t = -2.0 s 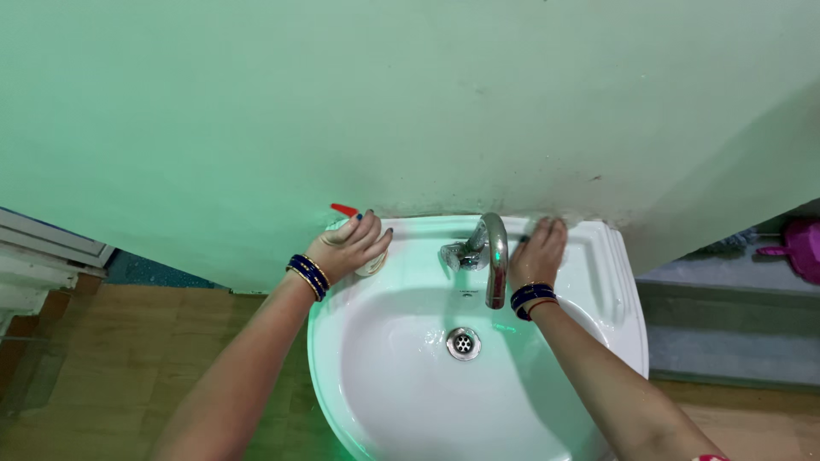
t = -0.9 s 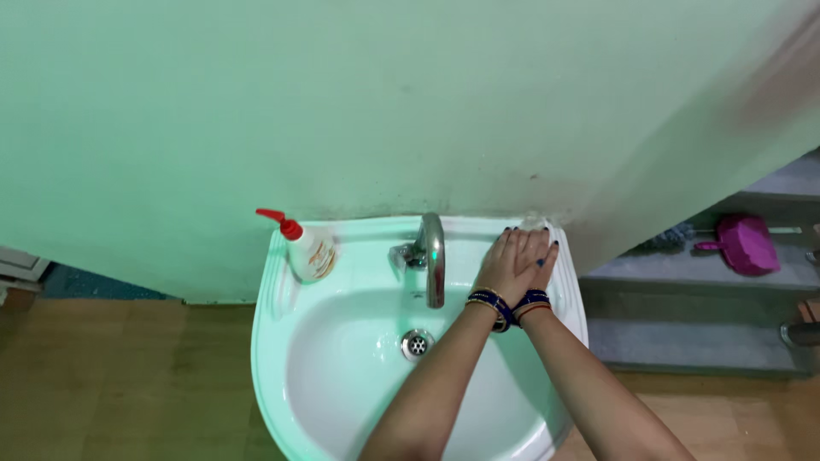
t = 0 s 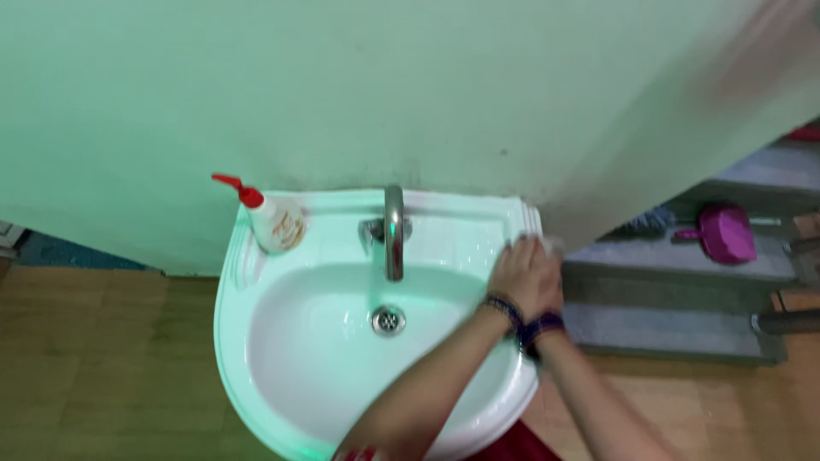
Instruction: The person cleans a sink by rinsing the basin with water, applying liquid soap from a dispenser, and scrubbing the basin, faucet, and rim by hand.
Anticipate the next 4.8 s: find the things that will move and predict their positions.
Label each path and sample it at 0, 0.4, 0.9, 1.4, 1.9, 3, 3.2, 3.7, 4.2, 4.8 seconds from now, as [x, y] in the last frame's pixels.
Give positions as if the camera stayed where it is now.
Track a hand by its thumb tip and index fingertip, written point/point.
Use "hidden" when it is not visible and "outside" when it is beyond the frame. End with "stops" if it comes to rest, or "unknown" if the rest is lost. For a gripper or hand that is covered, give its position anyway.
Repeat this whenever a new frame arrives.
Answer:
thin white cleaning cloth: [543, 246] [527, 302] [487, 342] [407, 375] [331, 366] [383, 280] [434, 282] [337, 285] [423, 321] [388, 293]
left hand: [554, 282]/[558, 253] [558, 366]/[554, 321] [541, 368]/[509, 347] [430, 423]/[422, 410] [341, 393]/[334, 384] [364, 318]/[361, 288] [379, 340]/[377, 308] [316, 344]/[321, 313] [374, 373]/[370, 329] [356, 370]/[349, 292]
right hand: [484, 281]/[490, 260] [462, 361]/[464, 335] [467, 358]/[466, 359] [404, 423]/[400, 413] [318, 411]/[318, 403] [374, 310]/[377, 294] [405, 313]/[414, 283] [309, 330]/[315, 297] [402, 359]/[409, 334] [382, 292]/[396, 278]

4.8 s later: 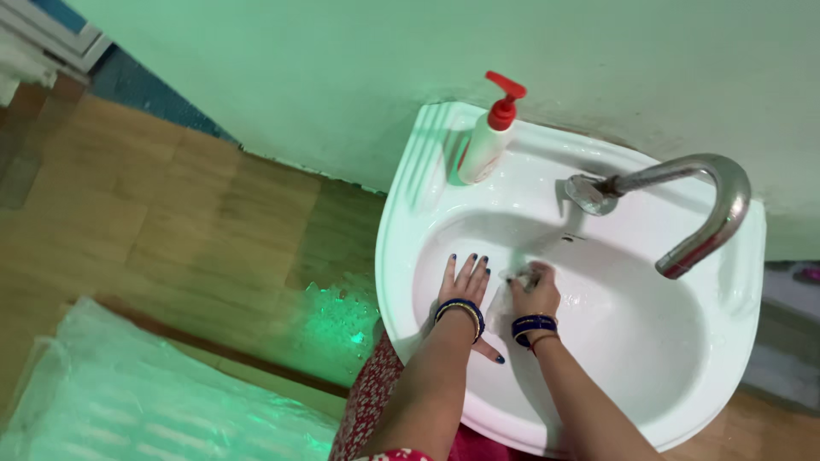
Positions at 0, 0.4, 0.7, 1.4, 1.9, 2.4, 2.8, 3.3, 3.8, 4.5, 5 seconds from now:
thin white cleaning cloth: [520, 282] [521, 268] [522, 283] [514, 287] [522, 296] [536, 290] [543, 292] [522, 281] [519, 276] [514, 286] [510, 277]
left hand: [488, 363]/[485, 272] [500, 352]/[491, 268] [508, 309]/[513, 275] [505, 310]/[507, 303] [511, 302]/[512, 302] [521, 297]/[523, 296] [528, 306]/[529, 300] [516, 295]/[516, 290] [507, 296]/[505, 286] [502, 316]/[499, 305] [495, 305]/[494, 288]
right hand: [515, 280]/[532, 268] [518, 274]/[522, 264] [519, 282]/[518, 275] [518, 288]/[513, 283] [522, 296]/[513, 292] [536, 291]/[529, 286] [540, 292]/[537, 286] [532, 282]/[529, 275] [520, 275]/[518, 269] [508, 286]/[506, 282] [512, 276]/[509, 270]

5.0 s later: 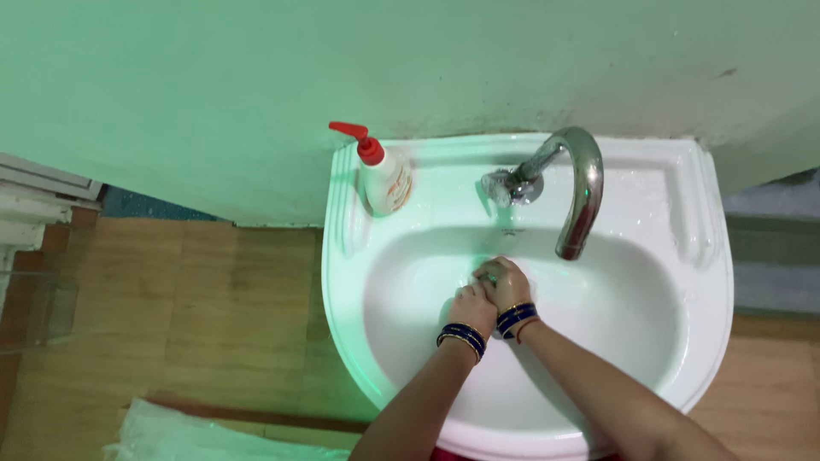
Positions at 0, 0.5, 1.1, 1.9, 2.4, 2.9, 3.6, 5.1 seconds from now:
thin white cleaning cloth: [488, 279] [528, 337] [450, 352] [410, 263] [608, 213] [560, 201] [633, 169] [646, 356]
left hand: [483, 311]/[479, 292] [510, 369]/[516, 368] [432, 378]/[428, 339] [385, 320]/[392, 282] [473, 271]/[459, 222] [499, 266]/[483, 201] [508, 265]/[478, 193] [558, 317]/[512, 258]
right hand: [486, 279]/[481, 274] [523, 352]/[528, 324] [427, 384]/[425, 338] [391, 298]/[399, 262] [557, 225]/[563, 201] [571, 215]/[550, 188] [629, 185]/[642, 156] [646, 377]/[648, 341]

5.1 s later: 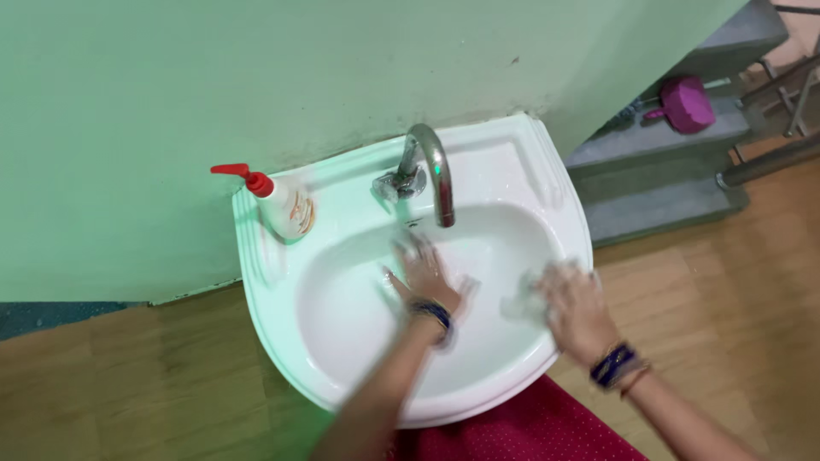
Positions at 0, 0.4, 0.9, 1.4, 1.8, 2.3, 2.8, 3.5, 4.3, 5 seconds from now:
white soap bottle with red pump: [282, 206] [282, 206] [282, 206] [282, 206] [305, 188] [295, 186] [298, 184] stops
thin white cleaning cloth: [541, 292] [369, 375] [500, 376] [286, 276] [275, 207] [273, 196] [283, 187] [306, 308] [362, 310] [380, 355]
left hand: [472, 283]/[426, 247] [384, 404]/[381, 394] [518, 405]/[495, 369] [312, 306]/[273, 272] [293, 238]/[272, 216] [277, 217]/[281, 212] [288, 220]/[284, 213] [322, 342]/[291, 319] [393, 362]/[357, 318] [393, 385]/[365, 332]
right hand: [545, 308]/[539, 281] [373, 423]/[361, 401] [503, 376]/[481, 363] [296, 313]/[273, 277] [278, 242]/[272, 211] [278, 229]/[271, 203] [288, 229]/[276, 203] [315, 353]/[297, 318] [369, 365]/[350, 321] [391, 378]/[377, 361]

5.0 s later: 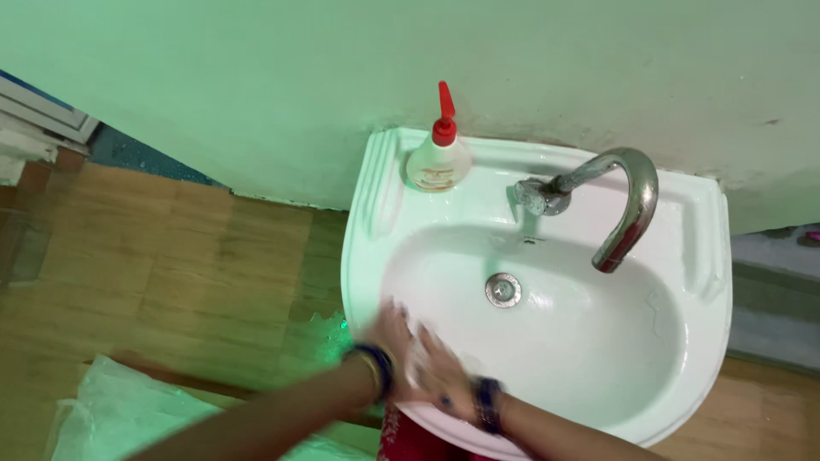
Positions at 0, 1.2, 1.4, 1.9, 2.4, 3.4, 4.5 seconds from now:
thin white cleaning cloth: [423, 348] [459, 255] [538, 307] [445, 268] [418, 371] [546, 211] [695, 229]
left hand: [431, 389]/[419, 320] [469, 330]/[447, 274] [550, 379]/[521, 313] [454, 338]/[441, 272] [437, 415]/[420, 361] [601, 311]/[549, 222] [735, 294]/[689, 230]
right hand: [423, 374]/[413, 350] [451, 284]/[452, 255] [524, 318]/[535, 284] [437, 295]/[445, 259] [428, 396]/[433, 353] [566, 218]/[567, 196] [691, 244]/[694, 235]

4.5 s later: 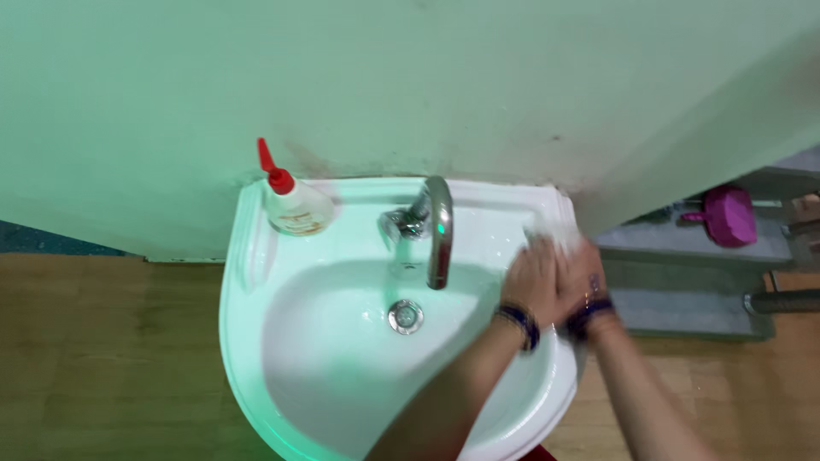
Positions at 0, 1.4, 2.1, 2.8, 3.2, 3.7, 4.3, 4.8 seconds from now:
thin white cleaning cloth: [551, 234] [411, 427] [316, 362] [323, 358] [431, 327] [321, 368] [327, 355] [388, 368]
left hand: [585, 287]/[545, 236] outside/[426, 423] [314, 402]/[317, 332] [313, 421]/[323, 346] [433, 400]/[418, 339] [320, 451]/[313, 369] [352, 458]/[353, 382] [402, 412]/[388, 374]
right hand: [551, 248]/[557, 238] [424, 444]/[425, 399] [318, 377]/[306, 343] [316, 403]/[324, 346] [434, 343]/[442, 312] [325, 405]/[328, 375] [328, 393]/[343, 366] [404, 406]/[400, 356]

